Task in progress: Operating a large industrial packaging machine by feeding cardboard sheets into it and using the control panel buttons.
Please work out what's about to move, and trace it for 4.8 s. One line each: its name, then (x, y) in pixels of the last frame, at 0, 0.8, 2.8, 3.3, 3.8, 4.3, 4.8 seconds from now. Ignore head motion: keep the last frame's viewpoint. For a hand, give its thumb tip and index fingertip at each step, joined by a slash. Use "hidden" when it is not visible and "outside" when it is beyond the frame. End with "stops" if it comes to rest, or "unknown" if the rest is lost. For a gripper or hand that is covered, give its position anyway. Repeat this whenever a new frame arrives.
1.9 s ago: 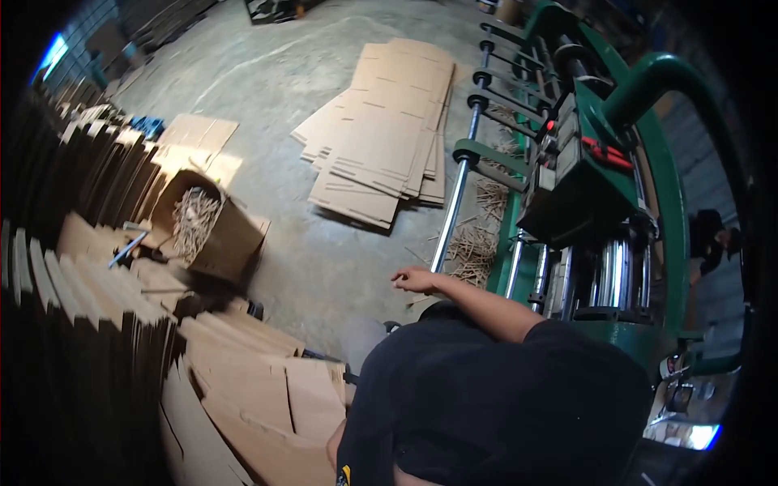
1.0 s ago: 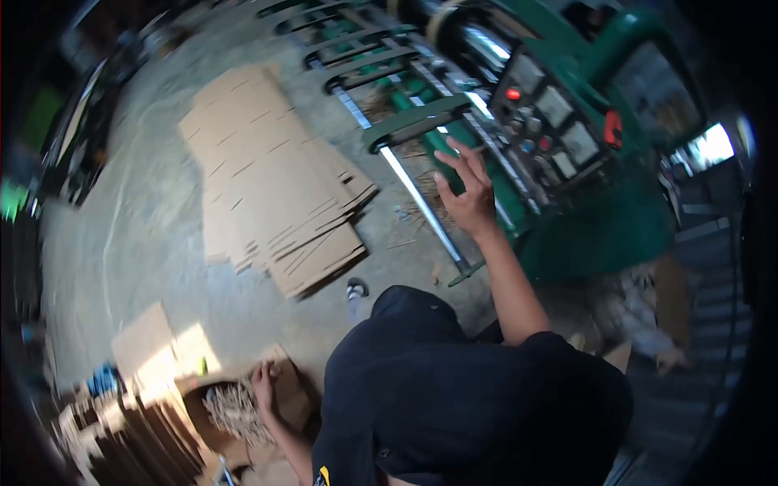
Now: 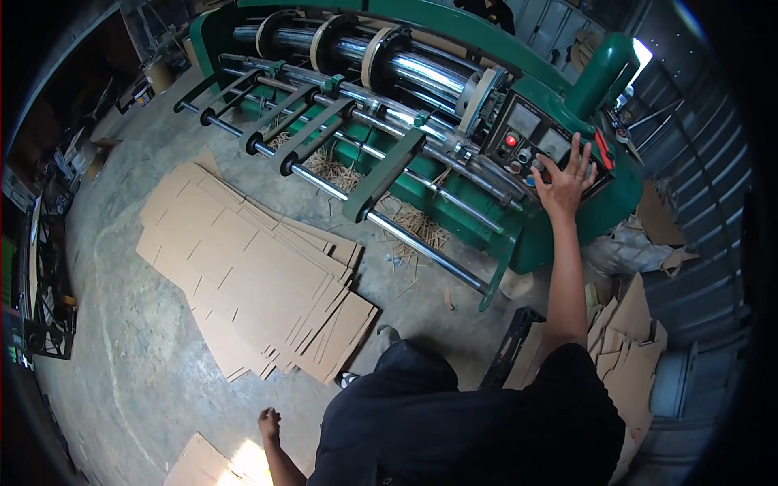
left hand: (274, 409)/(276, 409) (306, 378)/(305, 379) stops

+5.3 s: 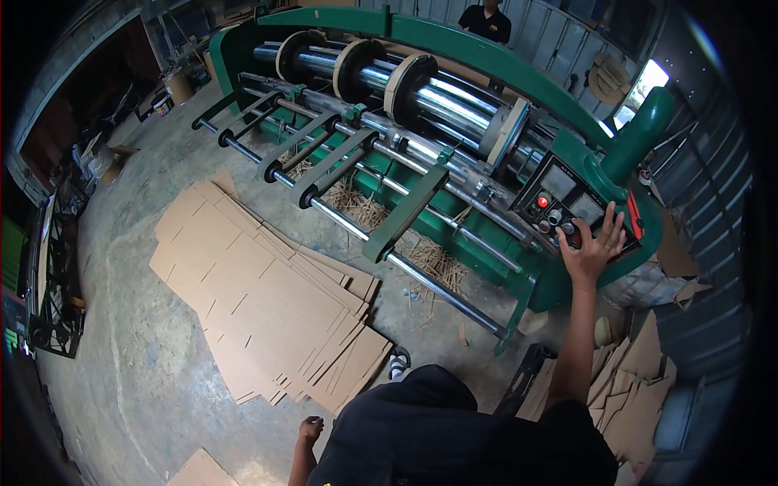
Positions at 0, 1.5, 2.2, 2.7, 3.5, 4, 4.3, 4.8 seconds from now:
left hand: (321, 419)/(321, 419) (321, 452)/(321, 451) (325, 451)/(325, 450) (311, 454)/(312, 454) (315, 453)/(315, 452) (319, 452)/(319, 452) (322, 447)/(322, 446) (325, 433)/(326, 433)

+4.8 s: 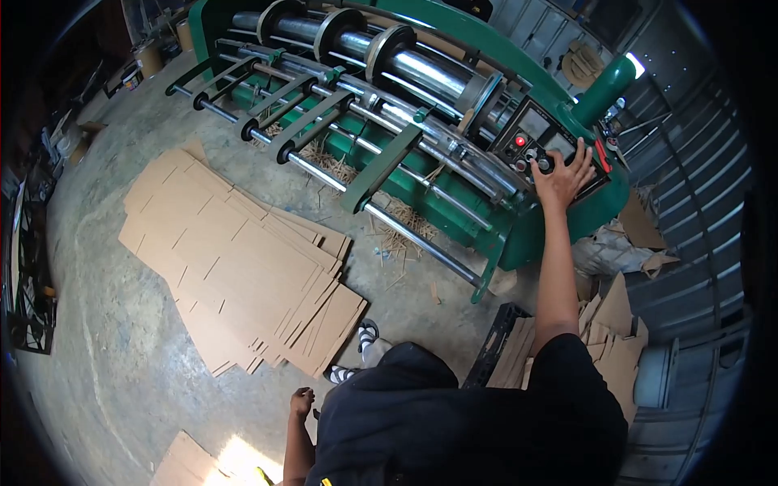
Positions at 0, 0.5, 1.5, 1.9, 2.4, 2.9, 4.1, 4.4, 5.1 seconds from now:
left hand: (310, 391)/(310, 390) (311, 418)/(313, 419) (306, 420)/(309, 420) (163, 447)/(125, 401) (112, 462)/(59, 399) unknown

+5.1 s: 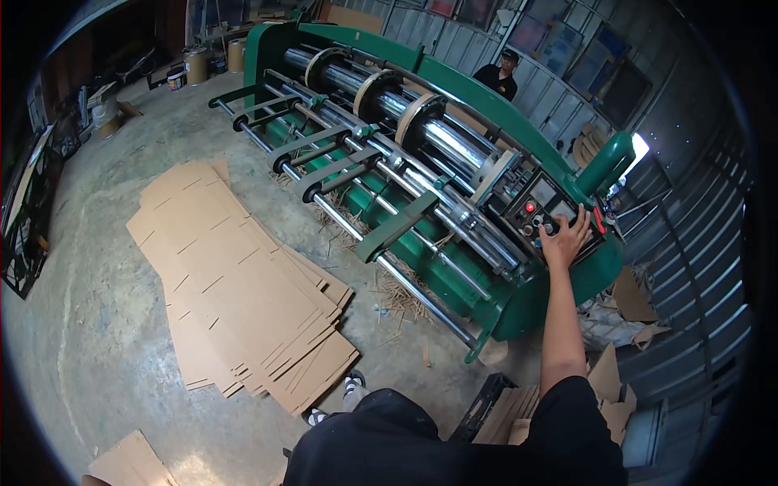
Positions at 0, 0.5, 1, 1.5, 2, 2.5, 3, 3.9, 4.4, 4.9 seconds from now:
left hand: (86, 400)/(65, 309) (98, 432)/(81, 347) (277, 437)/(276, 435) (255, 466)/(259, 469) (296, 415)/(294, 413) (269, 466)/(269, 467) (283, 435)/(283, 434) (329, 446)/(329, 444) (369, 445)/(341, 443) (331, 444)/(321, 444)

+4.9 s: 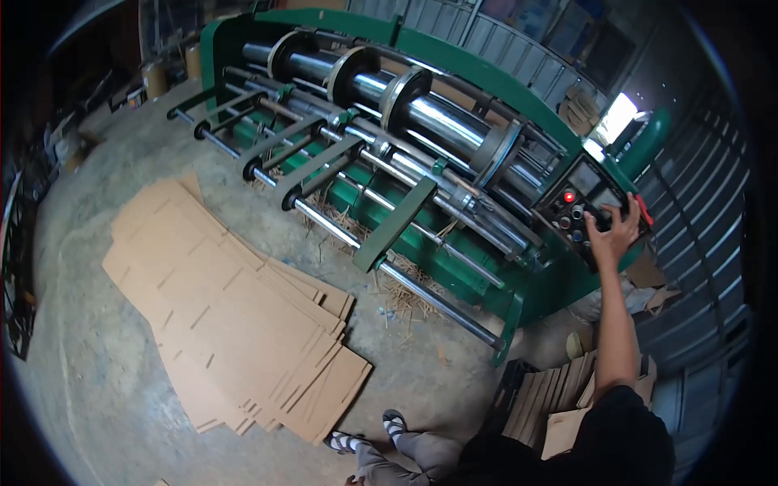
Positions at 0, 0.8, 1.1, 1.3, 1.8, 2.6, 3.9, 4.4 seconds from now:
left hand: (363, 474)/(351, 475) (304, 460)/(299, 457) (300, 455)/(297, 454) (300, 444)/(297, 445) (335, 397)/(328, 394) (328, 409)/(319, 408) (302, 436)/(292, 431) (300, 460)/(292, 456)

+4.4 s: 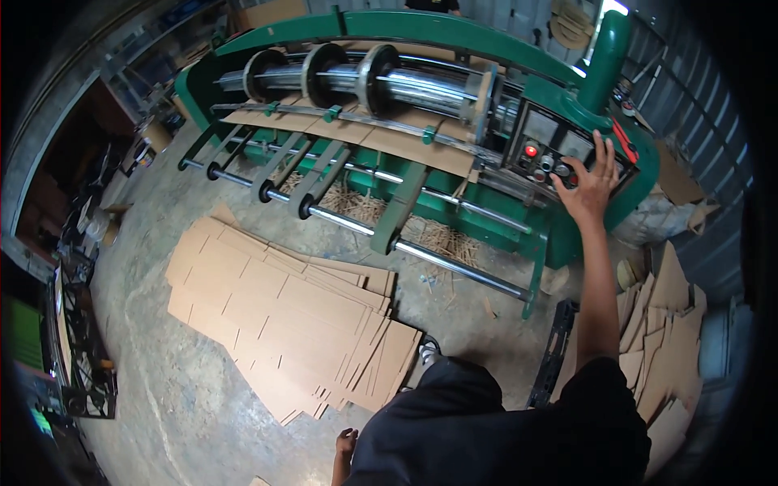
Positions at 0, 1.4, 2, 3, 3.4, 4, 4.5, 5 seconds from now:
slotted brown cardboard sheet: (340, 131) (340, 131) (340, 131) (326, 190) (292, 241) (257, 325) (280, 310) (280, 310)
left hand: (356, 431)/(351, 429) (364, 429)/(361, 426) (361, 418)/(357, 415) (381, 291)/(377, 302) (342, 316)/(343, 317) (323, 388)/(307, 402) (355, 404)/(348, 403) (377, 392)/(374, 391)
right hand: (563, 175)/(571, 162) (564, 175)/(570, 165) (563, 176)/(569, 166) (526, 216)/(534, 191) (445, 293)/(422, 275) (354, 334)/(356, 336) (419, 347)/(419, 338) (447, 316)/(448, 312)

